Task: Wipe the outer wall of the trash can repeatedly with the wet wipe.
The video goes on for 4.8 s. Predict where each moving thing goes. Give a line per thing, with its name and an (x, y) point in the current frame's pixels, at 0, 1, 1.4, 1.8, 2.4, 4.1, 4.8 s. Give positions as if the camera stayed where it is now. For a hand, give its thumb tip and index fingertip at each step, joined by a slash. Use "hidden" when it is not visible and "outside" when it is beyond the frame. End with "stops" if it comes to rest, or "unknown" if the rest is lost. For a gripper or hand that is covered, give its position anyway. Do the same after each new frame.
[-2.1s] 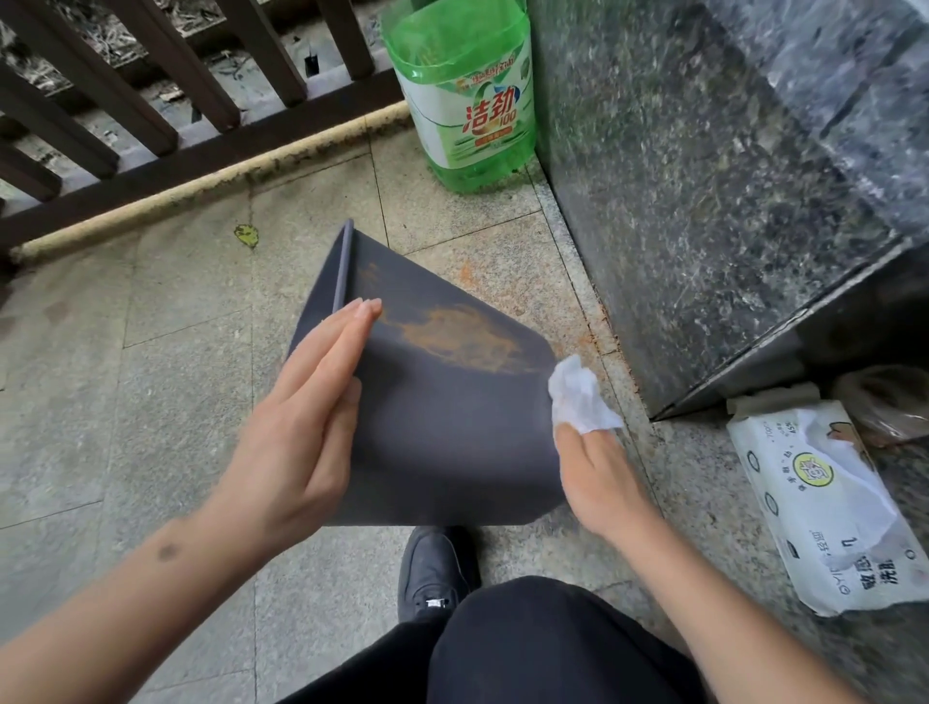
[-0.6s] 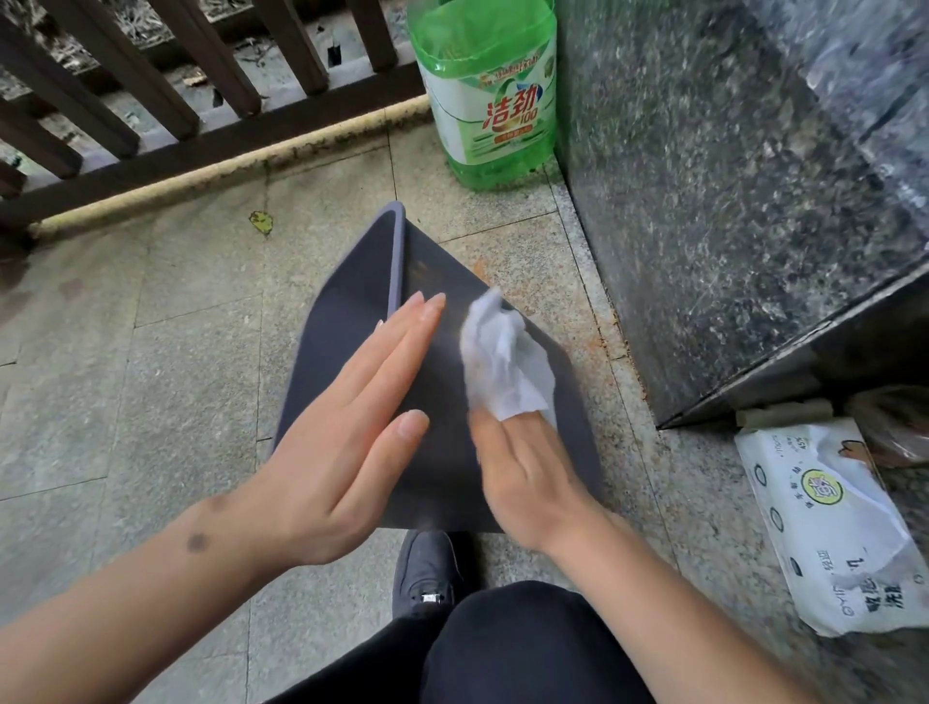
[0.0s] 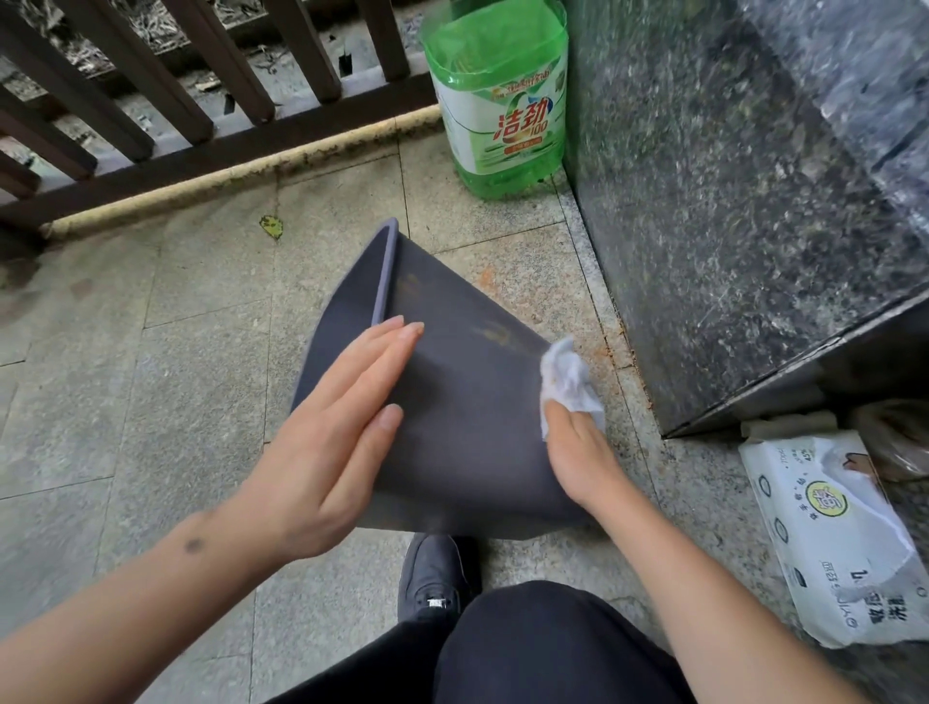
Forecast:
gray plastic trash can: (443, 404) (433, 397) (435, 394) (424, 392) (437, 402) (448, 328) (453, 337)
white wet wipe: (569, 385) (526, 350) (552, 374) (449, 261) (554, 362) (598, 306) (553, 293)
left hand: (394, 403)/(413, 331) (370, 391)/(389, 321) (375, 403)/(405, 329) (388, 404)/(408, 326) (388, 431)/(413, 356) (374, 406)/(485, 316) unknown
right hand: (552, 405)/(540, 425) (496, 359)/(479, 376) (514, 386)/(512, 417) (432, 286)/(415, 320) (521, 361)/(504, 391) (588, 323)/(563, 315) unknown

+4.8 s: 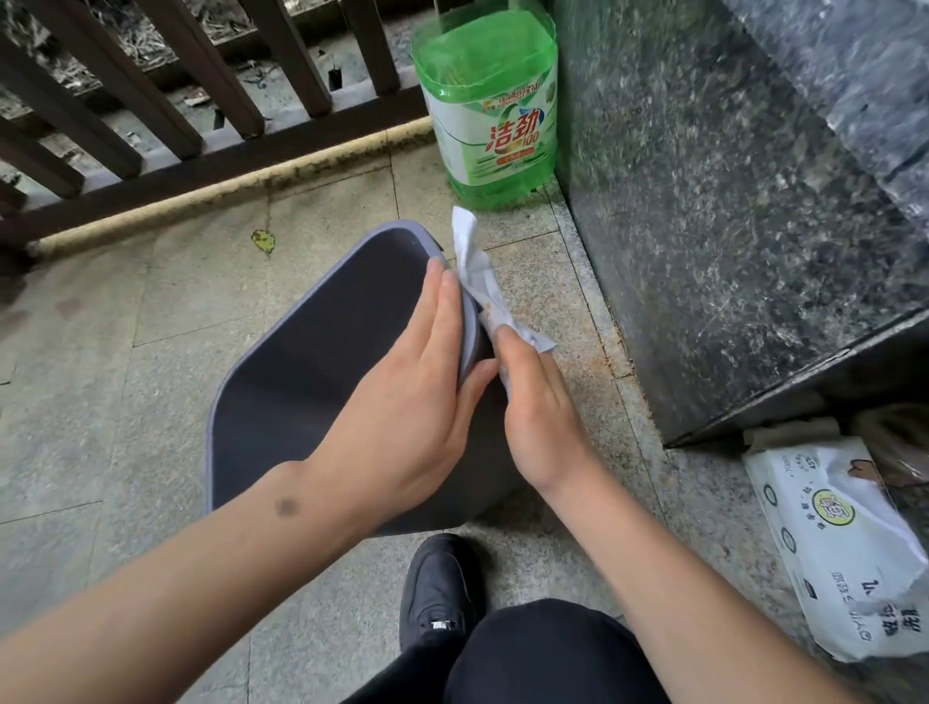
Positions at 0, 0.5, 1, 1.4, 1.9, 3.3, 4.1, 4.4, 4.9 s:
gray plastic trash can: (452, 354) (457, 364) (460, 374) (461, 383) (433, 391) (475, 389) (468, 389) (447, 385) (451, 377)
white wet wipe: (554, 307) (509, 297) (542, 343) (608, 368) (463, 324) (632, 333) (634, 384) (614, 391) (625, 407)

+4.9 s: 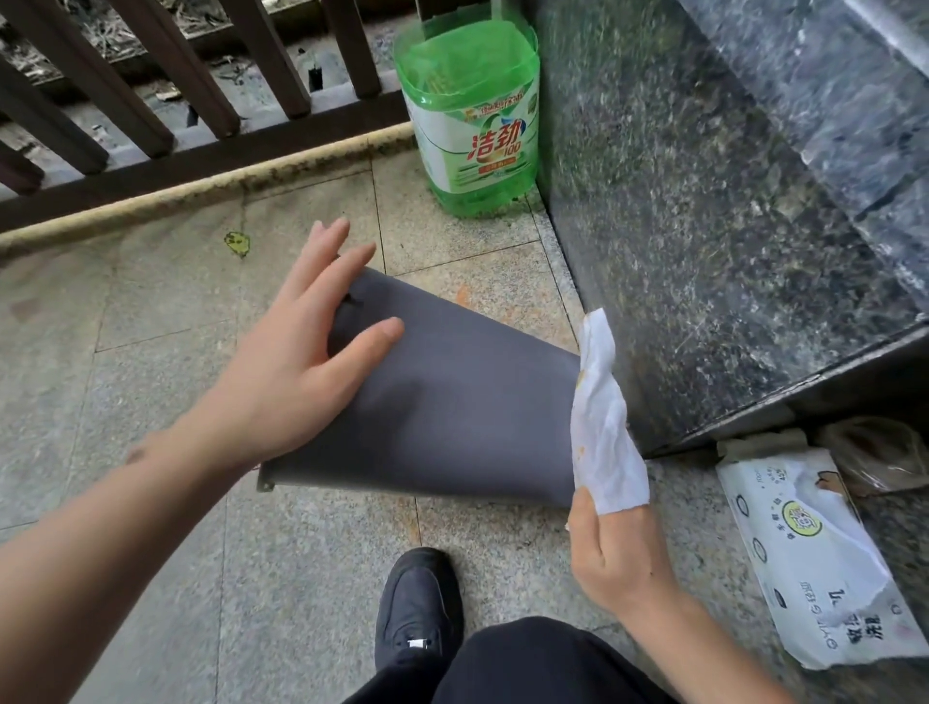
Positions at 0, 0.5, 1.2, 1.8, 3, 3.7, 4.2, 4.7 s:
gray plastic trash can: (428, 395) (407, 466) (488, 456) (493, 458) (502, 478) (525, 452) (501, 449) (514, 433)
white wet wipe: (604, 424) (579, 387) (666, 441) (576, 411) (669, 448) (486, 416) (663, 392) (674, 381)
left hand: (393, 324)/(376, 242) (287, 463)/(272, 382) (442, 486)/(432, 366) (465, 466)/(434, 343) (458, 509)/(418, 375) (467, 456)/(404, 326) (451, 458)/(400, 345) (490, 452)/(422, 327)
right hand: (578, 478)/(590, 405) (554, 436)/(550, 426) (625, 481)/(651, 415) (541, 466)/(563, 385) (634, 474)/(650, 414) (424, 501)/(410, 406) (628, 406)/(606, 447) (650, 390)/(625, 406)

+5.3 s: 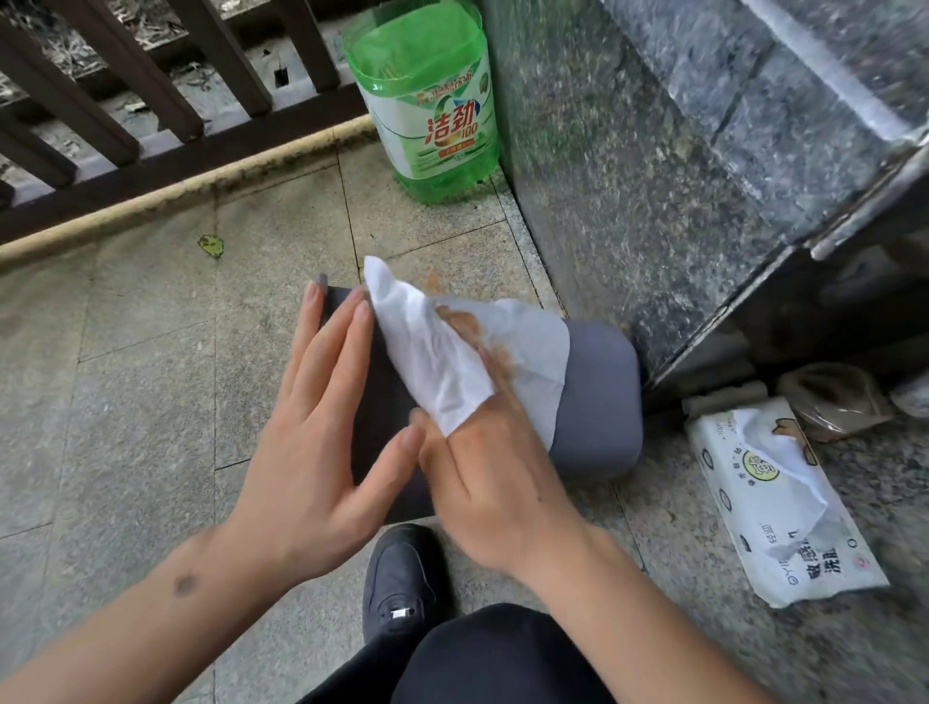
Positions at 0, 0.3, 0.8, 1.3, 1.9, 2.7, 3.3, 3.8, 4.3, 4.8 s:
gray plastic trash can: (472, 404) (445, 426) (400, 445) (368, 385) (368, 395) (373, 364) (369, 364) (380, 364) (381, 351) (344, 350)
white wet wipe: (464, 356) (579, 337) (564, 418) (511, 356) (496, 369) (388, 367) (488, 332) (445, 291) (424, 375) (483, 387)
left hand: (421, 409)/(365, 302) (384, 454)/(354, 349) (315, 367)/(329, 347) (352, 375)/(319, 298) (349, 403)/(353, 331) (315, 406)/(335, 331) (306, 424)/(358, 346) (304, 434)/(369, 356) (345, 406)/(404, 348) (436, 405)/(447, 334)
right hand: (414, 403)/(412, 312) (551, 348)/(530, 335) (540, 444)/(529, 384) (495, 390)/(498, 343) (479, 392)/(465, 344) (349, 445)/(332, 364) (460, 365)/(462, 351) (422, 314)/(425, 313) (391, 441)/(369, 364) (506, 381)/(462, 362)

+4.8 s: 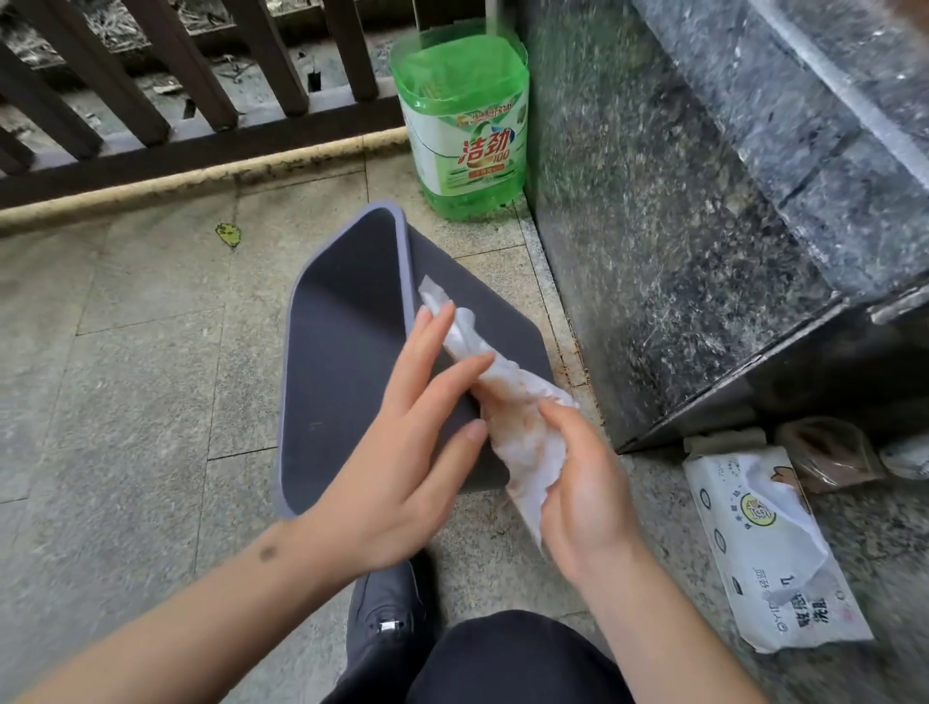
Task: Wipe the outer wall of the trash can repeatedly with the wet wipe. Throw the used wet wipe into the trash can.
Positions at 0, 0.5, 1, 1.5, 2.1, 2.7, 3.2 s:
gray plastic trash can: (392, 356) (451, 351) (471, 351) (453, 358) (449, 355) (459, 355) (446, 272)
white wet wipe: (508, 406) (588, 368) (533, 247) (475, 327) (451, 426) stops
left hand: (476, 419)/(493, 352) (352, 422)/(344, 345) (364, 427)/(378, 338) (353, 424)/(364, 338) (347, 432)/(360, 345) (350, 427)/(364, 335) (344, 328)/(369, 245)
right hand: (535, 402)/(492, 380) (587, 356)/(555, 350) (548, 182)/(504, 170) (448, 269)/(440, 286) (494, 318)/(474, 312) (557, 342)/(550, 305) (533, 257)/(535, 231)

